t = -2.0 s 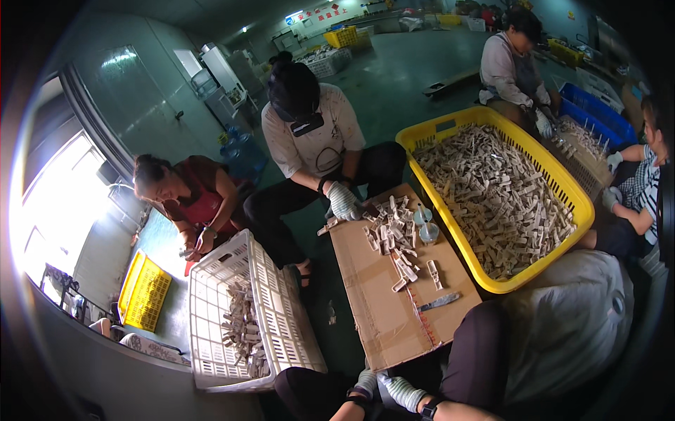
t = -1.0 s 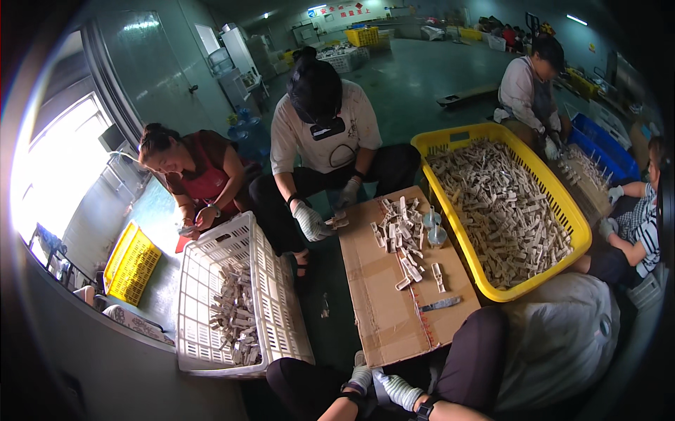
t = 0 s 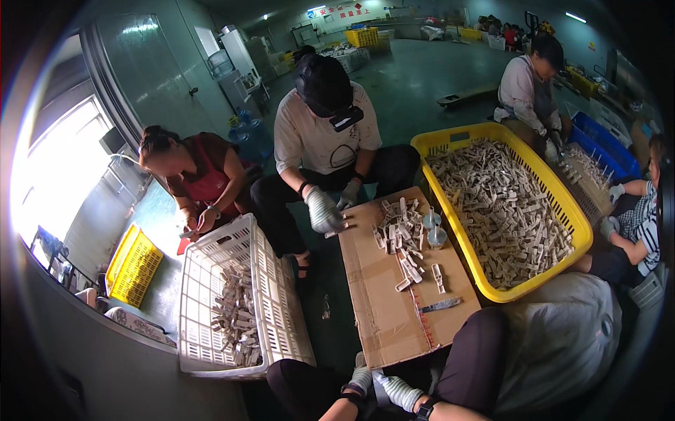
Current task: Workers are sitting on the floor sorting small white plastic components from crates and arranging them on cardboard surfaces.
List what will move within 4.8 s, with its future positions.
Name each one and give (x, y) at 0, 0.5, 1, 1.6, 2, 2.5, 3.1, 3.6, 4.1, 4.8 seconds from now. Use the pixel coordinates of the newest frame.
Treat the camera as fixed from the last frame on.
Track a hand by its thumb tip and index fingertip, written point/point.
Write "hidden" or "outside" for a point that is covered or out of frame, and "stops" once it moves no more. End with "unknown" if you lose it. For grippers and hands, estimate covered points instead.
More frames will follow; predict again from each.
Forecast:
left hand: (377, 361)/(378, 359) (375, 362)/(376, 360) (377, 363)/(379, 361) (376, 361)/(376, 360) (374, 365)/(374, 362) (377, 362)/(376, 361) (376, 362)/(377, 362) (373, 361)/(375, 361) (372, 361)/(370, 358) (268, 271)/(243, 257)

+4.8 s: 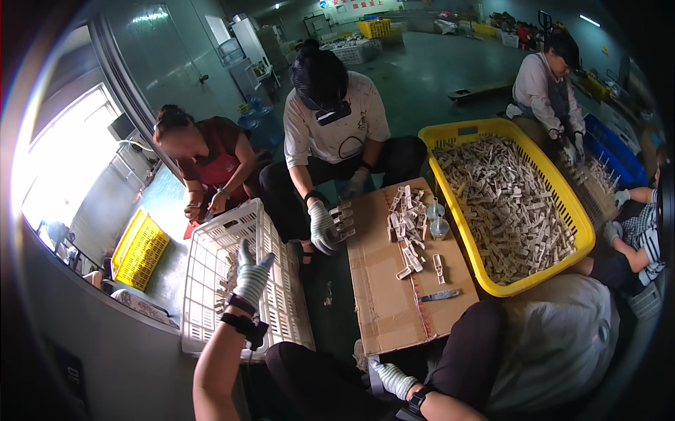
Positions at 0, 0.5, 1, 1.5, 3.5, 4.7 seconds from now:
left hand: (269, 255)/(245, 240) (229, 215)/(212, 203) (243, 242)/(237, 234) (343, 343)/(340, 334) (364, 347)/(360, 337) (369, 351)/(376, 348)

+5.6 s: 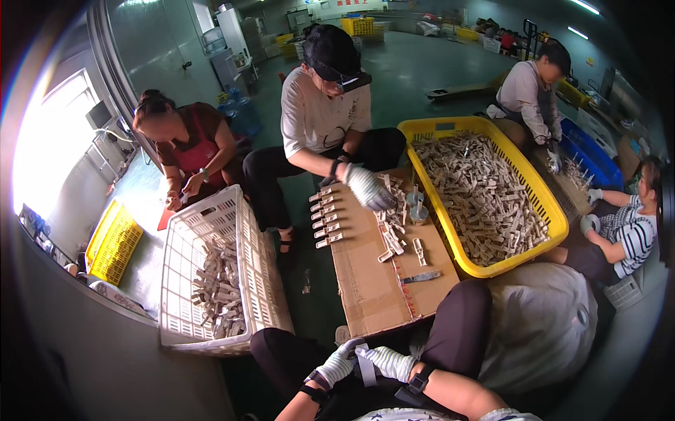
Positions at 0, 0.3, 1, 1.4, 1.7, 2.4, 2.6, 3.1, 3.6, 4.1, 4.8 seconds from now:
roll of clear tape: (366, 365) (367, 364) (363, 364) (361, 354) (369, 359) (368, 362) (365, 362) (367, 359) (367, 358) (365, 350) (360, 347)
left hand: (360, 357)/(365, 342) (366, 354)/(371, 338) (360, 352)/(364, 342) (359, 349)/(366, 341) (370, 353)/(371, 339) (371, 351)/(369, 337) (367, 353)/(366, 338) (370, 352)/(368, 331) (370, 350)/(368, 336) (368, 344)/(368, 341) (363, 341)/(365, 337)
right hand: (359, 351)/(354, 360) (362, 348)/(355, 355) (362, 359)/(358, 358) (382, 339)/(378, 346) (362, 358)/(357, 364) (362, 358)/(356, 362) (359, 358)/(354, 363) (361, 355)/(358, 360) (367, 358)/(365, 365) (364, 351)/(364, 359) (358, 360)/(355, 365)

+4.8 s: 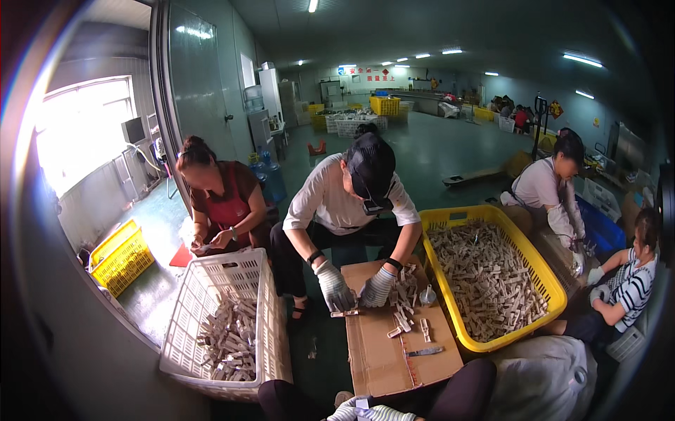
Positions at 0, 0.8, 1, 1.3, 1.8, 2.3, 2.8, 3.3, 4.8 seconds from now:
roll of clear tape: (363, 407) (364, 419) (364, 419) (371, 419) (369, 415) (371, 420) outside outside (380, 396)
small metal knife: (425, 352) (421, 353) (417, 353) (417, 364) (407, 375) (407, 383) (381, 389) (377, 393) (422, 349)
left hand: (366, 403)/(368, 400) (365, 402)/(368, 399) (366, 402)/(367, 400) (373, 408)/(372, 400) (373, 405)/(372, 396) (374, 407)/(372, 399) (371, 418)/(376, 402) (371, 420)/(376, 403) (370, 377)/(374, 369)
right hand: (361, 417)/(357, 420) (431, 355)/(429, 350) (425, 353)/(424, 350) (426, 363)/(425, 357) (417, 375)/(416, 371) (418, 383)/(416, 378) (391, 390)/(391, 386) (386, 394)/(388, 391) (385, 401)/(374, 398)

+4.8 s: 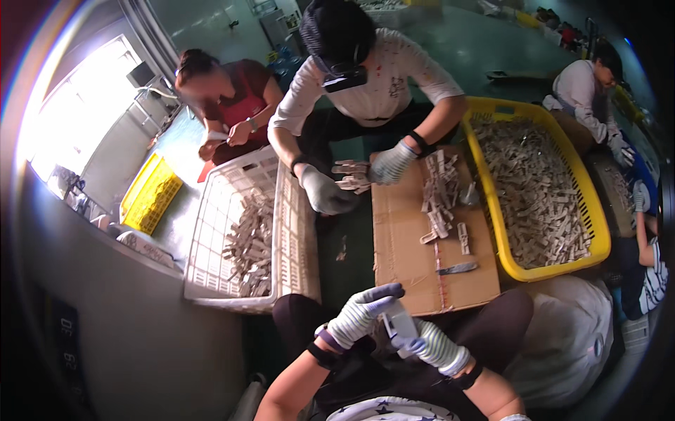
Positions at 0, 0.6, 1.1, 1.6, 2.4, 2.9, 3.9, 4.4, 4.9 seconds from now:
roll of clear tape: (399, 326) (393, 313) (372, 350) (385, 333) (382, 325) (388, 335) (387, 343) (394, 328) (389, 350)
left hand: (390, 300)/(397, 289) (389, 269)/(368, 230) (348, 199)/(340, 187) (365, 190)/(343, 183) (365, 194)/(342, 183) (377, 189)/(349, 180) (340, 185)/(343, 185) (370, 186)/(333, 187) (380, 288)/(374, 288)
right hand: (403, 336)/(392, 329) (380, 331)/(382, 312) (366, 386)/(361, 358) (376, 379)/(372, 345) (373, 380)/(371, 341) (378, 386)/(372, 351) (373, 389)/(367, 355) (384, 361)/(381, 330) (398, 341)/(390, 340)

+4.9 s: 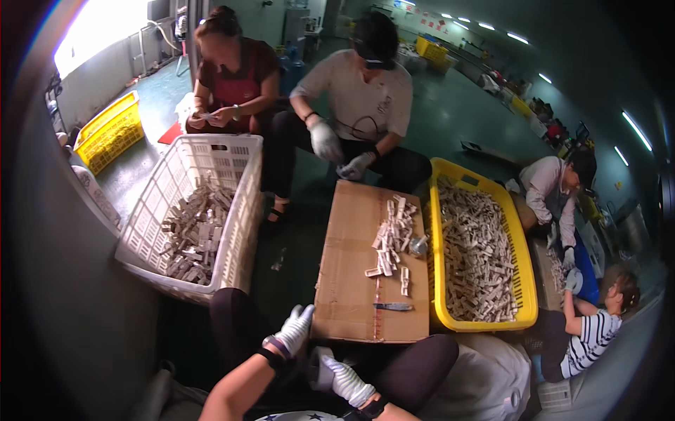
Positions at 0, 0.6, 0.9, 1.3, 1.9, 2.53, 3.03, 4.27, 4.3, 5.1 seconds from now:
left hand: (323, 308)/(316, 307) (315, 328)/(319, 326) (311, 326)/(316, 327) (314, 331)/(319, 330) (312, 333)/(317, 332) (310, 324)/(316, 329) (317, 333)/(327, 340) (302, 340)/(308, 341) (305, 340)/(310, 341) (316, 339)/(317, 334)
right hand: (332, 362)/(323, 359) (330, 362)/(321, 360) (322, 362)/(312, 362) (324, 359)/(317, 362) (320, 355)/(314, 356) (318, 354)/(312, 353) (328, 360)/(322, 355) (402, 240)/(418, 227) (395, 236)/(412, 224) (401, 253)/(410, 242)

